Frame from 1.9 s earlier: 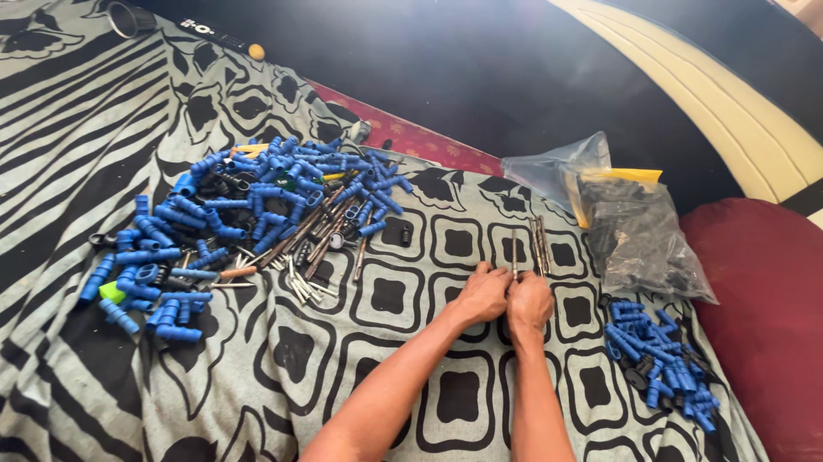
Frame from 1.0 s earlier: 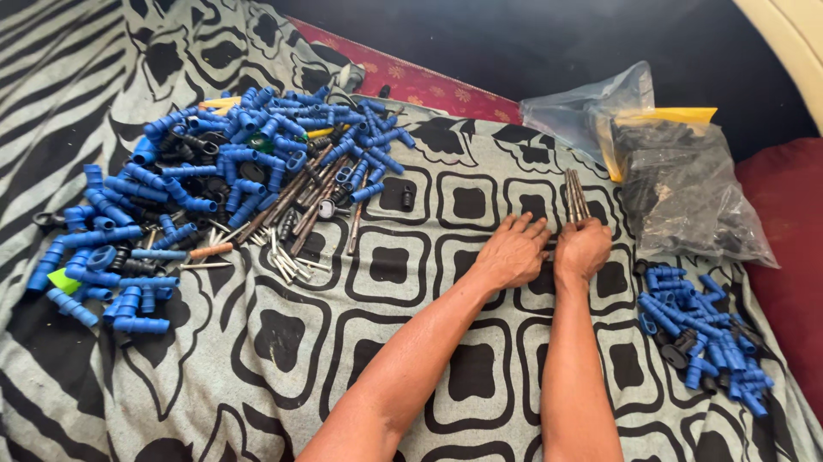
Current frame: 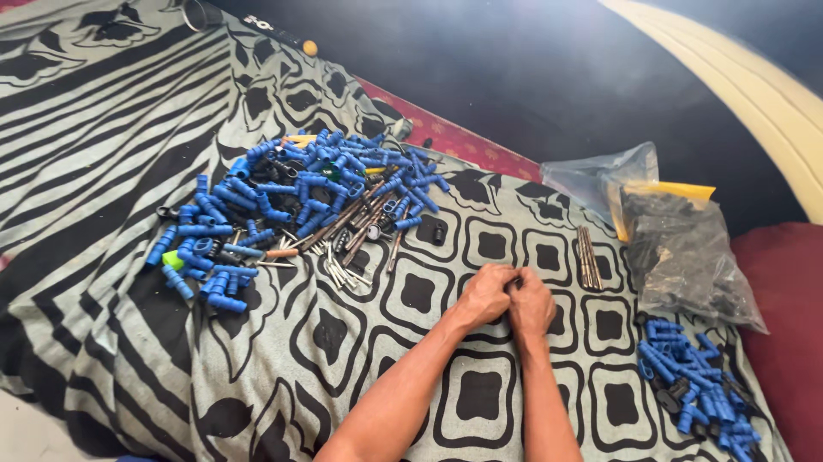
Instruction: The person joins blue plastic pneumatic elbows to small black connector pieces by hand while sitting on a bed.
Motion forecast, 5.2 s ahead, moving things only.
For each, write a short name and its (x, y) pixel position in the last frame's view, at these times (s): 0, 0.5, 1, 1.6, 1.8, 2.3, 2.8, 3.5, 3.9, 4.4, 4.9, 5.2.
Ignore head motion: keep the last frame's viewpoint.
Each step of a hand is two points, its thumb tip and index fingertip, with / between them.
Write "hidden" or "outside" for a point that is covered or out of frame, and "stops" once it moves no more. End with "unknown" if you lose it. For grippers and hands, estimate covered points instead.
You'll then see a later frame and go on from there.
metal drill bit: (393, 250) (405, 244) (418, 237) (451, 252) (474, 254) (541, 263) (580, 262) (586, 247) stops
blue ribbed plastic connector: (408, 223) (408, 223) (421, 226) (442, 229) (463, 222) (475, 211) (475, 211) (475, 211) (458, 222) (435, 236) (412, 251) (412, 256)
black ribbed connector piece: (438, 232) (438, 232) (438, 232) (438, 232) (438, 232) (438, 232) (438, 232) (438, 232) (438, 232) (484, 244) (450, 277) (456, 283)
left hand: (504, 291)/(520, 276) (418, 251)/(412, 240) (437, 257)/(430, 253) (484, 288)/(487, 287) (497, 295)/(505, 288) (530, 316)/(555, 288) (566, 305)/(574, 278) (569, 307)/(574, 279) (502, 229)/(501, 195) (486, 240)/(487, 228) (456, 285)/(454, 276) (462, 291)/(463, 286)
right hand: (513, 275)/(517, 276) (414, 271)/(423, 267) (428, 269)/(433, 269) (488, 290)/(492, 289) (501, 292)/(504, 292) (554, 300)/(561, 299) (585, 284)/(590, 289) (593, 266)/(606, 271) (515, 237)/(535, 218) (485, 243)/(488, 227) (460, 290)/(460, 271) (473, 289)/(478, 280)

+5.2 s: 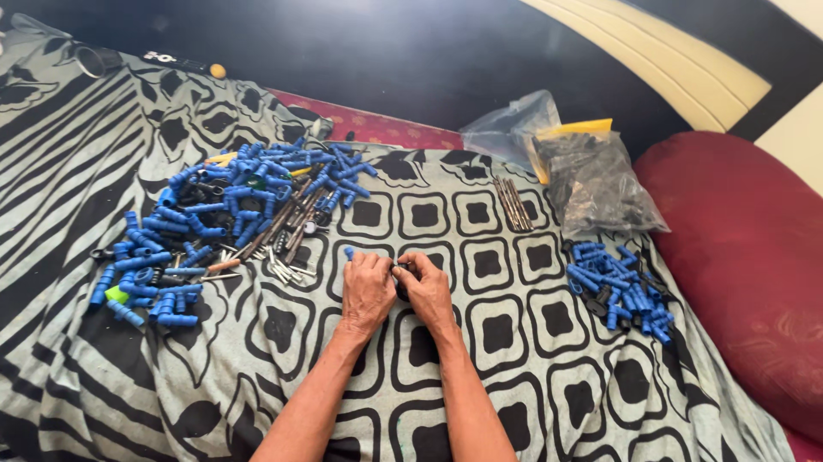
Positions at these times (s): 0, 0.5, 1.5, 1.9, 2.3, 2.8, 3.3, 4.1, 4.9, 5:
blue ribbed plastic connector: (350, 253) (366, 262) (366, 262) (366, 262) (366, 262) (366, 262) (366, 262) hidden hidden hidden
black ribbed connector piece: (403, 268) (424, 262) (567, 276) (576, 274) hidden hidden hidden hidden hidden hidden
left hand: (390, 273)/(390, 268) (422, 270)/(421, 260) (567, 277)/(564, 273) (567, 277)/(575, 261) (563, 281)/(573, 266) (551, 275)/(556, 260) (475, 258)/(478, 244) (368, 253)/(365, 250) (367, 251)/(362, 242) (367, 248)/(364, 239)
right hand: (397, 268)/(401, 260) (426, 246)/(426, 252) (574, 269)/(581, 267) (569, 262)/(587, 265) (568, 259)/(577, 266) (553, 257)/(570, 262) (483, 244)/(474, 250) (362, 261)/(362, 247) (374, 260)/(372, 253) (376, 260)/(373, 257)

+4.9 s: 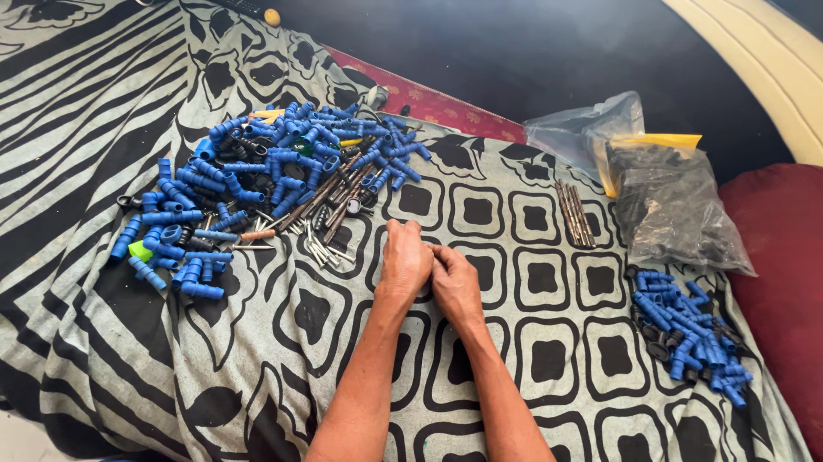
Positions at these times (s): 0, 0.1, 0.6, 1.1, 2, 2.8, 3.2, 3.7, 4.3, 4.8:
blue ribbed plastic connector: hidden hidden (425, 239) (429, 240) (433, 237) (459, 233) (474, 228) (573, 252) (652, 311) (636, 313)
left hand: (421, 244)/(415, 232) (421, 240)/(419, 229) (430, 238)/(423, 233) (437, 240)/(429, 239) (437, 236)/(435, 230) (463, 235)/(459, 225) (479, 234)/(475, 230) (572, 259)/(578, 251) (643, 304)/(650, 313) (594, 291)/(597, 288)
right hand: (430, 256)/(427, 247) (432, 256)/(427, 251) (430, 256)/(428, 246) (433, 250)/(426, 254) (440, 250)/(436, 243) (465, 243)/(460, 232) (478, 245)/(480, 231) (574, 266)/(582, 258) (661, 311)/(658, 305) (599, 274)/(592, 274)

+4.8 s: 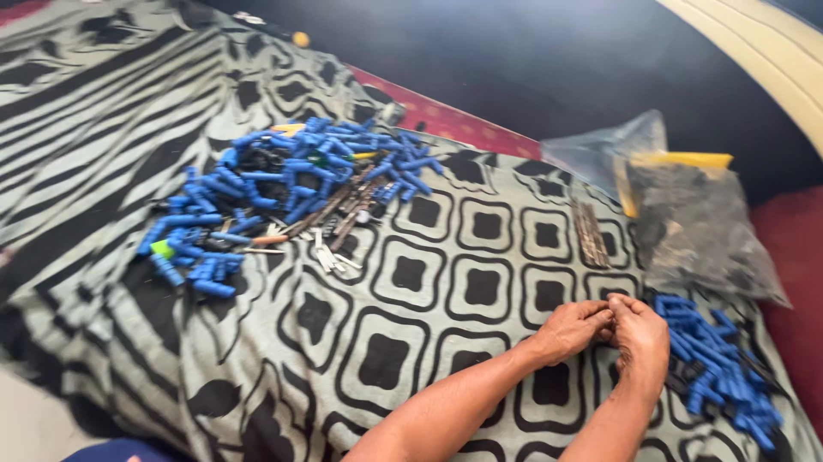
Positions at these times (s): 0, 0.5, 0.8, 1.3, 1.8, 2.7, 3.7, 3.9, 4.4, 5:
blue ribbed plastic connector: (656, 340) (638, 340) stops
small black plastic cap: (363, 217) (363, 217) (363, 217) (363, 217) (388, 228) (439, 251) (495, 265) (510, 270) (635, 336) hidden
left hand: (607, 314)/(612, 312) (491, 275)/(493, 266) (473, 262)/(480, 260) (415, 233)/(414, 239) (394, 222)/(389, 222) (436, 252)/(437, 244) (488, 257)/(493, 255) (503, 267)/(512, 260) (629, 333)/(643, 325) (645, 347)/(666, 320)
right hand: (614, 297)/(609, 296) (498, 262)/(487, 257) (480, 256)/(470, 252) (401, 238)/(399, 229) (368, 224)/(375, 212) (441, 254)/(434, 255) (502, 255)/(495, 249) (520, 265)/(517, 257) (654, 331)/(648, 335) (661, 334)/(658, 333)

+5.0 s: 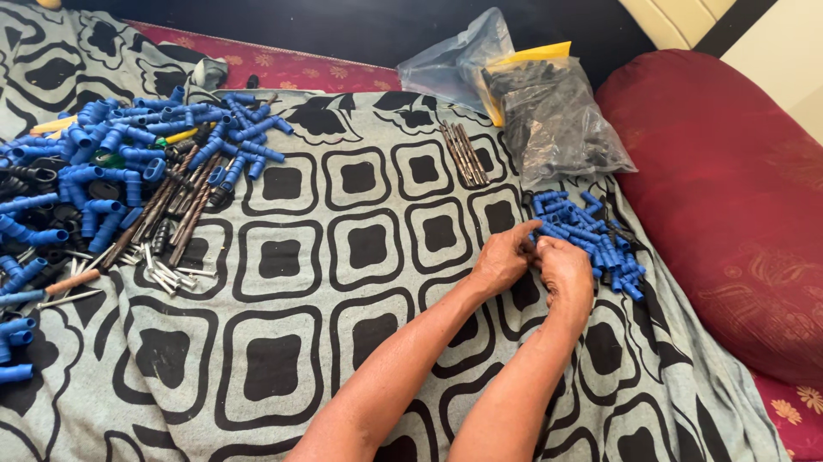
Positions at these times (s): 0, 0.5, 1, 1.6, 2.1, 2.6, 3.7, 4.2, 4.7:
handful of blue and black connectors: hidden hidden hidden (82, 182) (82, 182) (82, 182) (150, 187) (262, 230) (256, 239)
left hand: (529, 255)/(541, 223) (520, 246)/(525, 223) (429, 245)/(435, 220) (306, 216)/(306, 207) (245, 206)/(247, 207) (145, 189)/(140, 185) (147, 171)/(120, 167) (332, 219)/(299, 188) (286, 197)/(289, 186)
right hand: (540, 238)/(537, 236) (527, 235)/(528, 239) (443, 215)/(441, 220) (315, 213)/(315, 207) (215, 230)/(217, 219) (127, 207)/(126, 195) (176, 197)/(166, 175) (300, 240)/(290, 207) (349, 223)/(349, 207)

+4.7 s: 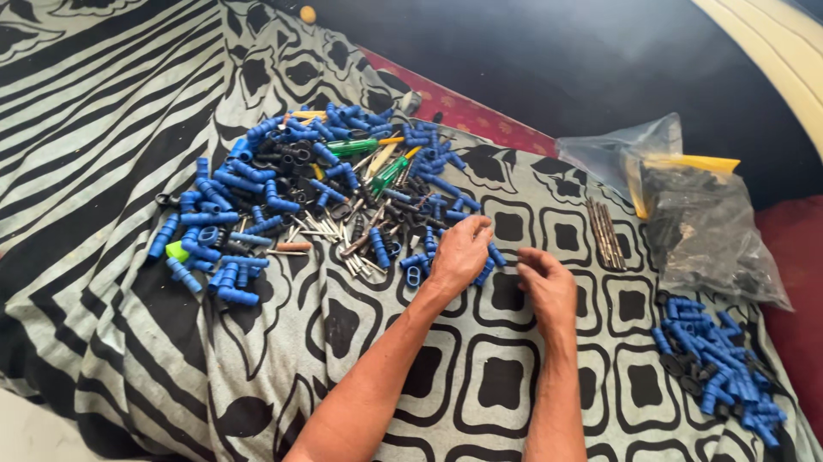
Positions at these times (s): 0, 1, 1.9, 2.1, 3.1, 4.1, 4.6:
handful of blue and black connectors: (444, 254) (427, 248) stops
blue ribbed plastic connector: (494, 253) (484, 243) (489, 241) (495, 255) (545, 271) (738, 345) hidden
left hand: (489, 228)/(487, 219) (490, 235)/(481, 238) (501, 236)/(490, 239) (500, 239)/(490, 240) (539, 257)/(539, 254) (713, 350)/(723, 322) (661, 304)/(669, 294)
right hand: (521, 266)/(521, 252) (495, 252)/(486, 255) (501, 251)/(494, 248) (506, 244)/(493, 254) (550, 287)/(550, 272) (729, 352)/(746, 340) (660, 297)/(659, 289)

